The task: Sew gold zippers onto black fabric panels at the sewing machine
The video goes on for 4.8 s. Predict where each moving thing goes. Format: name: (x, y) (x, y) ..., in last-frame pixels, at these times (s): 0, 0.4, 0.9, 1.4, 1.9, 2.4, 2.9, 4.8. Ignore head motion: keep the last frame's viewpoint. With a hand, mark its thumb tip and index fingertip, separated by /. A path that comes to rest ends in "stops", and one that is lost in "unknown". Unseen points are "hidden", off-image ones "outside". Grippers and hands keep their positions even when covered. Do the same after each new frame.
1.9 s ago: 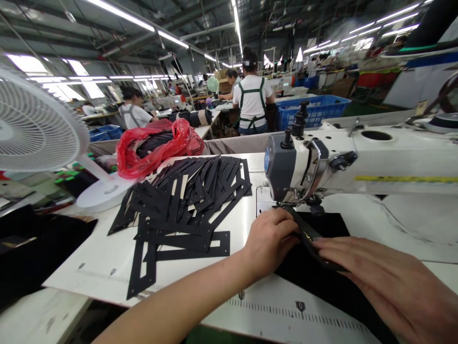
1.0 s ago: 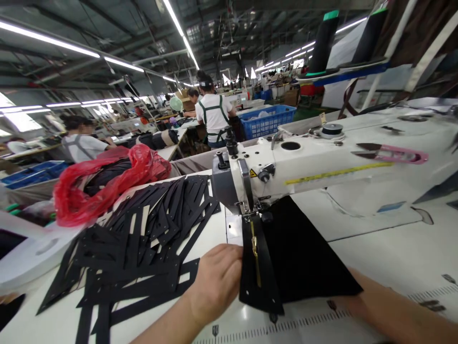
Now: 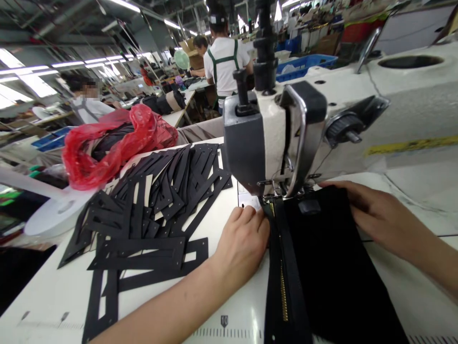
black fabric panel with gold zipper: (323, 268) (326, 272) (327, 283) (326, 280) (325, 274) (330, 258) (332, 260) (308, 219)
left hand: (265, 229)/(265, 230) (264, 231)/(264, 232) (263, 228)/(266, 219) (269, 231)/(276, 224) (269, 226)/(272, 223) (265, 238)/(278, 219) (275, 265)/(284, 247) (268, 234)/(278, 218)
right hand: (336, 199)/(319, 190) (345, 183)/(338, 199) (301, 213)/(292, 205) (286, 227)/(274, 210) (285, 230)/(272, 219) (285, 238)/(281, 236) (295, 269)/(280, 241) (282, 202)/(287, 206)

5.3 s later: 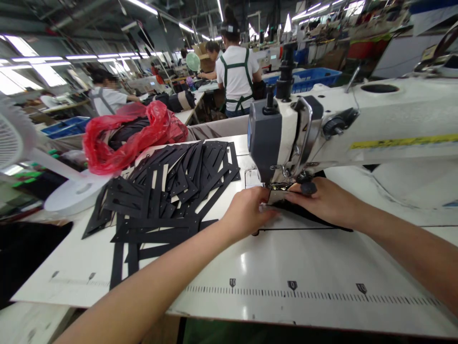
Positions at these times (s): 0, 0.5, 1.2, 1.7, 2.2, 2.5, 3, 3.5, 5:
black fabric panel with gold zipper: (304, 205) (308, 203) (306, 198) (302, 195) (296, 191) (295, 191) (295, 191) (297, 191) (325, 226)
left hand: (273, 209)/(270, 204) (276, 217)/(277, 218) (273, 215)/(276, 206) (272, 210)/(275, 205) (273, 201)/(272, 203) (273, 201)/(271, 203) (270, 199)/(271, 202) (271, 198)/(271, 201) (290, 271)/(295, 257)
right hand: (287, 193)/(284, 199) (297, 227)/(281, 218) (289, 216)/(278, 206) (294, 208)/(279, 201) (291, 199)/(278, 195) (290, 198)/(277, 196) (287, 197)/(277, 196) (285, 197)/(277, 195) unknown

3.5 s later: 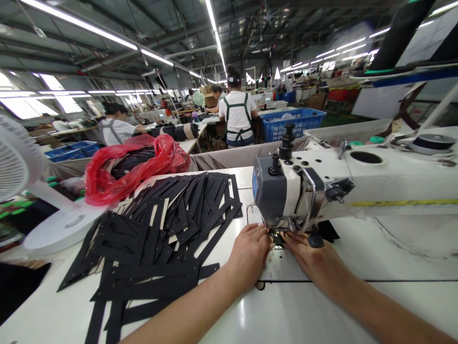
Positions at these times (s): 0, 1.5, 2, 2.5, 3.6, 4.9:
black fabric panel with gold zipper: (301, 234) (337, 284) (341, 292) (336, 283) (328, 276) (328, 265)
left hand: (274, 241)/(275, 244) outside/(308, 325) (347, 325)/(364, 303) (273, 259)/(277, 248) (274, 249)/(276, 247) (271, 238)/(275, 241)

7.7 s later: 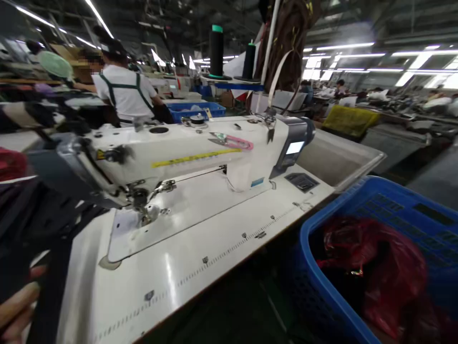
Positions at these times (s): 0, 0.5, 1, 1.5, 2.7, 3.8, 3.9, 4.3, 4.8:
black fabric panel with gold zipper: hidden (348, 262) (268, 256) (175, 249) (195, 268) (203, 238) (204, 238) (202, 241) (193, 240)

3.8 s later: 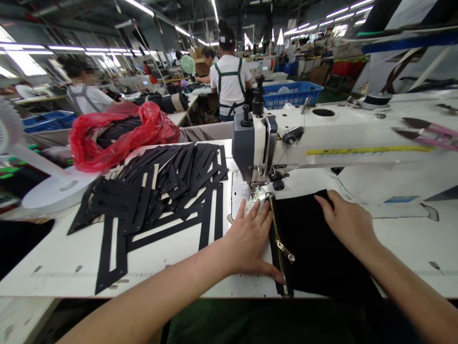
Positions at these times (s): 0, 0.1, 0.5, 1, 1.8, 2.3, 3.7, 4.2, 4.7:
black fabric panel with gold zipper: (315, 244) (315, 244) (312, 246) (316, 245) (313, 247) (310, 244) (297, 252) stops
black slotted zipper frame strip: (213, 215) (213, 215) (213, 215) (213, 215) (213, 215) (226, 249) (259, 266) (252, 258) (250, 258)
right hand: (316, 197)/(323, 205) (317, 198)/(324, 200) (289, 223)/(284, 201) (299, 258)/(288, 246) (274, 257)/(270, 220) (281, 225)/(271, 205) (267, 232)/(255, 211) (265, 237)/(253, 212) (265, 239)/(255, 211)

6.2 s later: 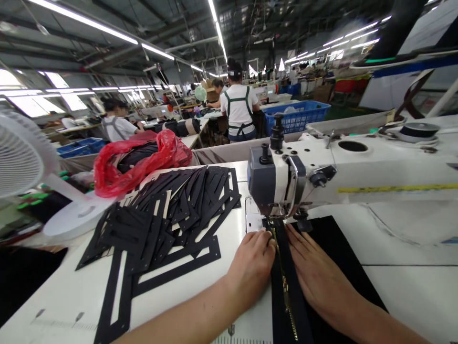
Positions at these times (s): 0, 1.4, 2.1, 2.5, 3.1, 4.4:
black fabric panel with gold zipper: (326, 279) (321, 290) (327, 278) (325, 272) (322, 273) (325, 277)
left hand: (273, 248)/(278, 243) (267, 255)/(278, 247) (273, 249)/(279, 239) (274, 247)/(280, 238) (272, 248)/(279, 239) (276, 243)/(277, 242)
right hand: (292, 261)/(276, 235) (286, 267)/(275, 236) (289, 258)/(275, 234) (296, 257)/(276, 230) (293, 258)/(276, 231) (291, 253)/(276, 230)

